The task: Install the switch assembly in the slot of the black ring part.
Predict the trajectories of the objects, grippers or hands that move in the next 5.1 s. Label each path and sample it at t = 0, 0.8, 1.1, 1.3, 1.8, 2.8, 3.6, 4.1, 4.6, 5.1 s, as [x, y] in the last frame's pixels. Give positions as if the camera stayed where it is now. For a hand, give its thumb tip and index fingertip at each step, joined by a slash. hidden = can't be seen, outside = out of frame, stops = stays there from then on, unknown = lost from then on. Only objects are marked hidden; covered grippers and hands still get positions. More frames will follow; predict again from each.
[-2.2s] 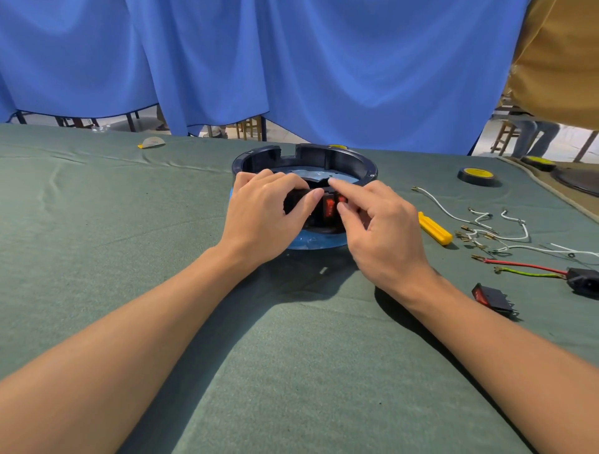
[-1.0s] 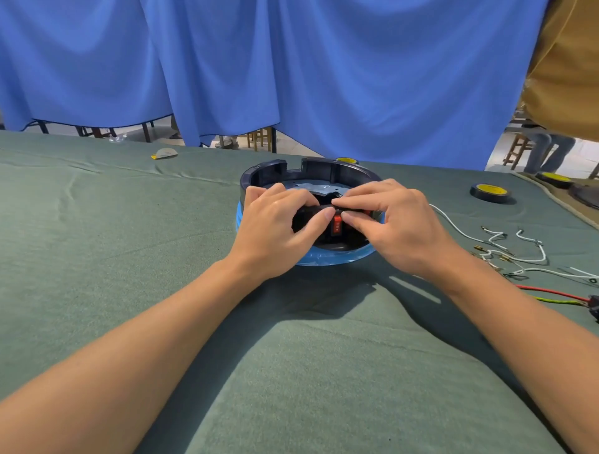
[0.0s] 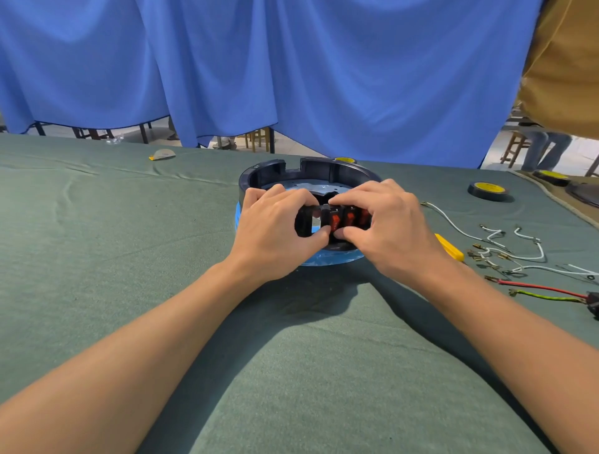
black ring housing with blue base: [310, 208] [316, 208] [320, 213] stops
red and black rocker switch: [335, 220] [359, 224] stops
red and black rocker switch: [508, 328] [508, 328] [508, 328] [503, 329] [460, 316] [362, 227] [349, 229] [347, 231] [349, 233] [344, 233]
left hand: [331, 223]/[315, 209] [357, 222]/[327, 212] [356, 222]/[328, 212] [354, 222]/[330, 208] [347, 223]/[327, 208] [333, 223]/[320, 212] [336, 212]/[326, 211] [342, 214]/[328, 211] stops
right hand: [338, 227]/[329, 196] [435, 250]/[442, 261] [459, 327]/[450, 297] [484, 355]/[442, 301] [431, 310]/[421, 294] [359, 235]/[363, 215] [344, 237]/[350, 221] [335, 232]/[341, 224] [361, 217]/[355, 200] [349, 222]/[344, 213]

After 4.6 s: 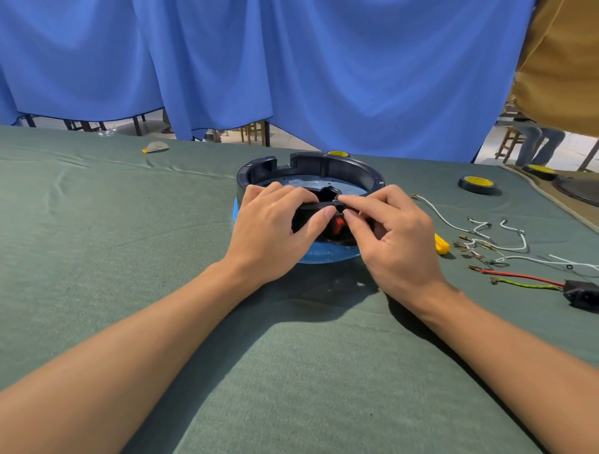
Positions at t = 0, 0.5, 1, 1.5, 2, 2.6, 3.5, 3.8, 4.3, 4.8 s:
black ring housing with blue base: [310, 204] [309, 204] [308, 204] [308, 204] [309, 203] [308, 203] [311, 212] [317, 214] [318, 213] [311, 213]
red and black rocker switch: [338, 224] [332, 224] [334, 222] [334, 221] [333, 217] [334, 212] [294, 226] hidden hidden hidden
left hand: [333, 203]/[318, 203] [333, 203]/[317, 203] [329, 201]/[314, 204] [329, 206]/[314, 205] [328, 224]/[322, 189] [337, 210]/[323, 202] [324, 199]/[312, 219] [318, 186]/[310, 213] [313, 185]/[299, 211] [281, 198]/[271, 161]
right hand: [349, 208]/[343, 191] [338, 213]/[333, 204] [343, 202]/[342, 183] [340, 198]/[333, 192] [339, 223]/[334, 193] [338, 221]/[335, 196] [348, 221]/[355, 178] [317, 230]/[336, 212] [324, 243]/[336, 212] [337, 237]/[356, 209]

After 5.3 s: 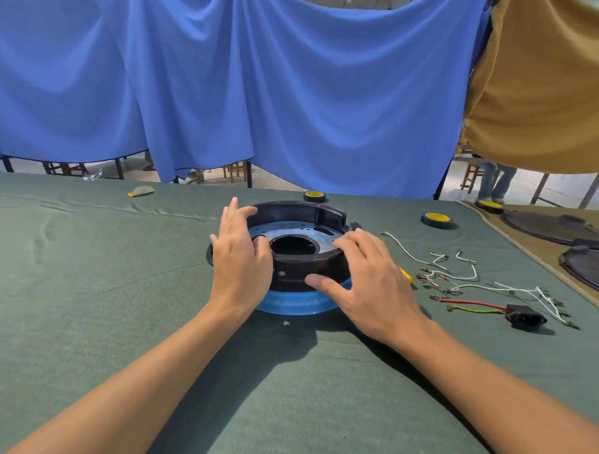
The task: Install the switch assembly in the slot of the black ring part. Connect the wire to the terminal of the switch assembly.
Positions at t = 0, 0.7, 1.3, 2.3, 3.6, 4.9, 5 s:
black power socket: [525, 317] [525, 317] [518, 316] [431, 315] [366, 217] [340, 231] [339, 231]
left hand: [254, 240]/[256, 212] [330, 257]/[325, 250] [338, 256]/[325, 253] [328, 256]/[320, 246] [350, 216]/[362, 219] [332, 227]/[340, 227] [332, 228]/[339, 227]
right hand: [310, 274]/[333, 245] [344, 252]/[338, 245] [491, 287]/[491, 288] [393, 296]/[394, 291] [357, 228]/[382, 194] [346, 226]/[345, 223] [345, 226]/[343, 223]

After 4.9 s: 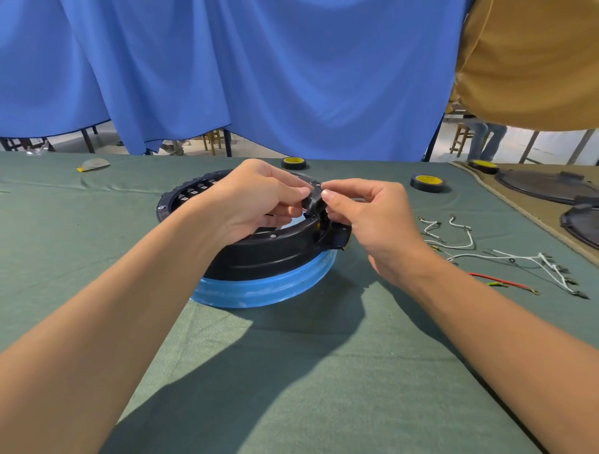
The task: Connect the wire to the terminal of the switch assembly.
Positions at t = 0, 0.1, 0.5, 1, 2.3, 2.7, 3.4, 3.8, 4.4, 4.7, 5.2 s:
black power socket: [314, 199] [313, 199] [314, 201] [315, 198] [312, 208] [311, 215] [314, 216] [321, 220] hidden hidden hidden
white branched wire with brass terminals: [510, 259] [510, 259] [510, 259] [510, 259] [510, 259] [510, 259] [510, 259] [510, 259] [510, 259] [510, 259] [520, 278]
left hand: [306, 195]/[315, 194] [306, 196]/[314, 194] [310, 197]/[312, 193] [307, 195]/[312, 191] [314, 196]/[312, 201] [315, 201]/[311, 211] [300, 196]/[309, 196] [296, 196]/[311, 207] [309, 226]/[299, 214] [310, 227]/[294, 226] [310, 229]/[293, 224]
right hand: [322, 193]/[320, 189] [321, 193]/[318, 189] [318, 191]/[317, 189] [316, 190]/[318, 180] [312, 194]/[313, 194] [310, 199]/[312, 201] [320, 204]/[320, 202] [349, 225]/[324, 205] [403, 233]/[385, 221] [496, 236]/[467, 236] [493, 258]/[486, 260]

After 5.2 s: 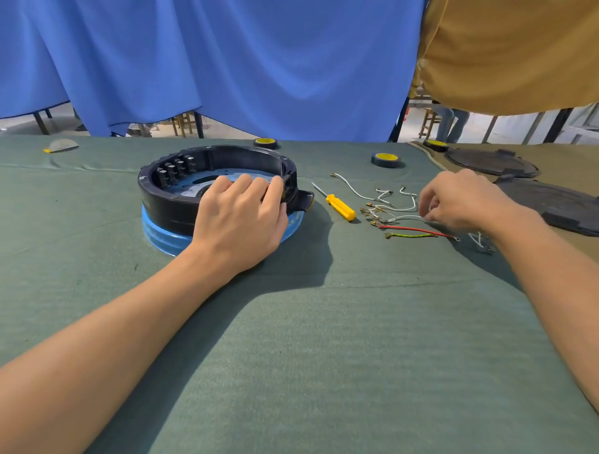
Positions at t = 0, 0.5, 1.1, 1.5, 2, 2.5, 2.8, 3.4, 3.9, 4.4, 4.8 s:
black ring housing with blue base: [222, 200] [221, 201] [220, 201] [220, 201] [220, 201] [220, 201] [220, 201] [220, 201] [220, 201] [237, 208] [246, 224]
white branched wire with brass terminals: [432, 220] [401, 197] [338, 165] [346, 164] [302, 136] [264, 104] [241, 123] [210, 123] [177, 128] [212, 154] [220, 169]
left hand: [276, 193]/[263, 191] [276, 195]/[264, 191] [338, 231]/[306, 199] [333, 214]/[316, 181] [285, 175]/[272, 141] [253, 149]/[233, 109] [219, 137]/[192, 101] [188, 133]/[164, 103] [181, 113]/[162, 96] [162, 174]/[160, 161] [157, 165]/[160, 181]
right hand: [429, 216]/[422, 218] [406, 168]/[391, 169] [332, 172]/[325, 152] [346, 159]/[348, 133] [377, 149]/[390, 118] [305, 132]/[296, 112] [278, 131]/[276, 139] [241, 124]/[238, 102] [197, 99]/[190, 112] [205, 126]/[195, 136] [201, 159]/[211, 181]

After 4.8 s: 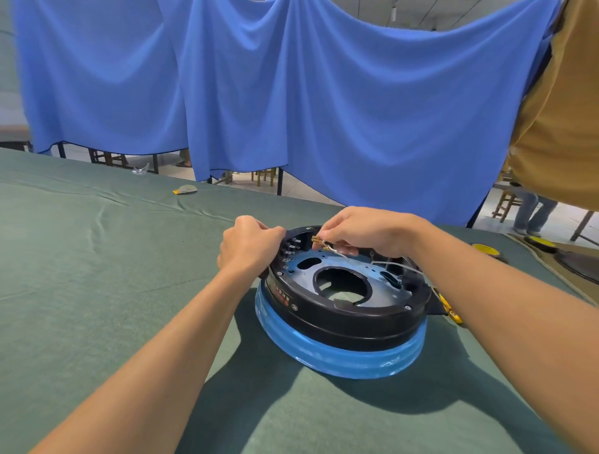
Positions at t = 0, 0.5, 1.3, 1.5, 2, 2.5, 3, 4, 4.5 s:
white branched wire with brass terminals: [360, 259] [337, 288] [332, 290] [330, 290] [326, 293] [323, 289] [322, 290] [320, 286] [315, 288]
left hand: [280, 231]/[277, 245] [282, 233]/[270, 248] [284, 246]/[296, 248] [284, 244]/[292, 255] [281, 249]/[291, 239] [282, 246]/[291, 242] [281, 248]/[292, 248] [278, 248]/[283, 240] [272, 251]/[294, 247]
right hand: [321, 234]/[324, 254] [309, 258]/[308, 271] [303, 258]/[299, 262] [303, 257]/[296, 260] [299, 261]/[299, 265] [299, 256]/[296, 259] [298, 258]/[296, 264] [297, 255]/[291, 254] [293, 265]/[292, 262]

